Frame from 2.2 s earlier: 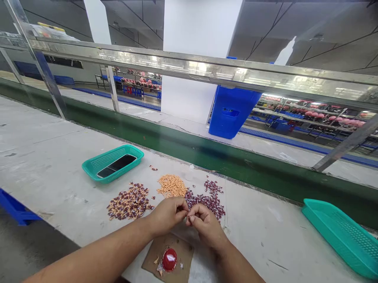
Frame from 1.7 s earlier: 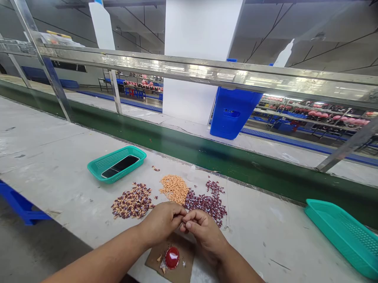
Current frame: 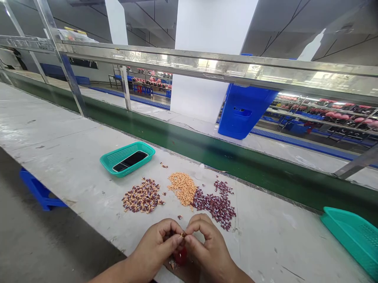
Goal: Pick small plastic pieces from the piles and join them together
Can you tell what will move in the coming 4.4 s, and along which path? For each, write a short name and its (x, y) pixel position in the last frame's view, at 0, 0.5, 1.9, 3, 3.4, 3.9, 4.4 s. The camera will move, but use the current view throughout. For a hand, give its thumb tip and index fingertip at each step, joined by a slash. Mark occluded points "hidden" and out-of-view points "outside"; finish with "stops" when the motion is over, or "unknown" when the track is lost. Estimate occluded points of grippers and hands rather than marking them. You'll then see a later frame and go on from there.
small orange plastic piece: hidden hidden hidden (184, 206) (172, 225) hidden hidden
left hand: (187, 236)/(183, 241) (187, 235)/(182, 244) (189, 204)/(190, 209) (186, 207)/(187, 203) (176, 223)/(175, 225) (164, 273)/(171, 279) outside
right hand: (188, 235)/(187, 239) (185, 237)/(184, 242) (201, 213)/(198, 216) (208, 210)/(208, 213) (202, 218)/(199, 222) outside outside

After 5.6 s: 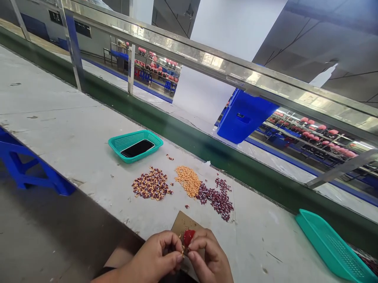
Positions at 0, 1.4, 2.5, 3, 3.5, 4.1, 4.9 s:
left hand: (186, 258)/(180, 256) (164, 207)/(165, 213) (181, 186)/(180, 192) (180, 191)/(180, 195) (181, 196)/(182, 201) (202, 224)/(198, 220) (190, 230)/(185, 235)
right hand: (190, 254)/(189, 254) (205, 221)/(202, 217) (204, 206)/(199, 207) (206, 208)/(204, 209) (204, 210)/(204, 210) (207, 226)/(200, 222) (195, 241)/(195, 244)

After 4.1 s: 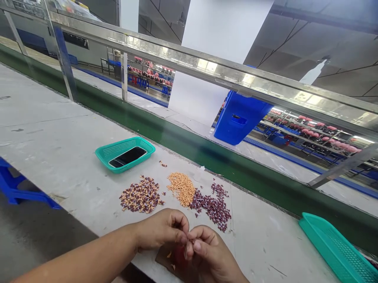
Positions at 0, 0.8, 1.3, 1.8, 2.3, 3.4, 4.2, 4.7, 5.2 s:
left hand: (191, 241)/(188, 236) (178, 250)/(173, 254) (182, 257)/(177, 261) (181, 253)/(176, 258) (180, 255)/(176, 263) (190, 209)/(191, 211) (191, 231)/(198, 234) outside outside
right hand: (196, 244)/(190, 239) (188, 258)/(188, 262) (184, 257)/(184, 257) (184, 259)/(183, 260) (182, 261)/(179, 261) (200, 216)/(197, 219) (193, 244)/(194, 248) unknown

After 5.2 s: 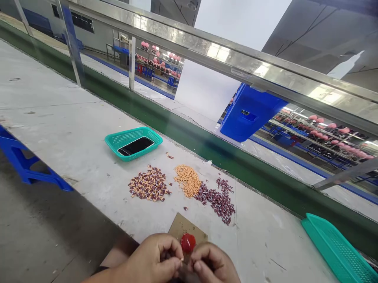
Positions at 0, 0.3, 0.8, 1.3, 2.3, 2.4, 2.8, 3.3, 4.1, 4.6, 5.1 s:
small orange plastic piece: (182, 260) (180, 252) (181, 251) (182, 252) hidden hidden hidden hidden hidden hidden hidden
small purple plastic piece: hidden (193, 244) (187, 251) (185, 251) hidden hidden hidden hidden hidden hidden hidden
small orange plastic piece: hidden hidden hidden hidden hidden hidden hidden hidden (195, 218) (187, 238) (177, 265)
left hand: (178, 268)/(182, 268) (180, 256)/(179, 255) (185, 255)/(180, 255) (186, 253)/(180, 255) (159, 196)/(160, 200) (161, 188)/(160, 195) (180, 191)/(184, 195) (178, 191)/(180, 193) (192, 217)/(196, 216) (176, 276)/(184, 276) (174, 280)/(177, 268)

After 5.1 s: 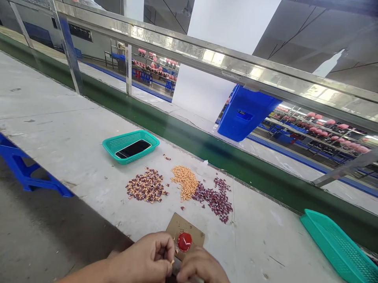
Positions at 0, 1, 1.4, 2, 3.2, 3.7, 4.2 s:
small orange plastic piece: (172, 262) (176, 255) (177, 254) (177, 253) (180, 254) hidden hidden
left hand: (169, 277)/(173, 265) (179, 261)/(175, 258) (181, 256)/(175, 256) (180, 256)/(174, 259) (175, 257)/(174, 261) (162, 211)/(163, 217) (179, 197)/(181, 202)

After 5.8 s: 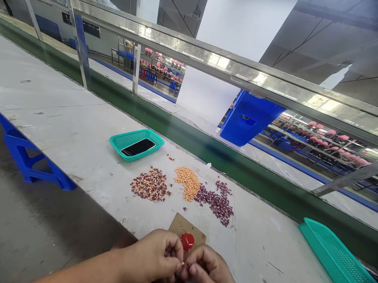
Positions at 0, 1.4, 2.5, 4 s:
small orange plastic piece: (182, 263) (182, 251) (186, 251) hidden
left hand: (179, 272)/(181, 268) (188, 251)/(180, 253) (183, 252)/(182, 258) (190, 221)/(199, 226)

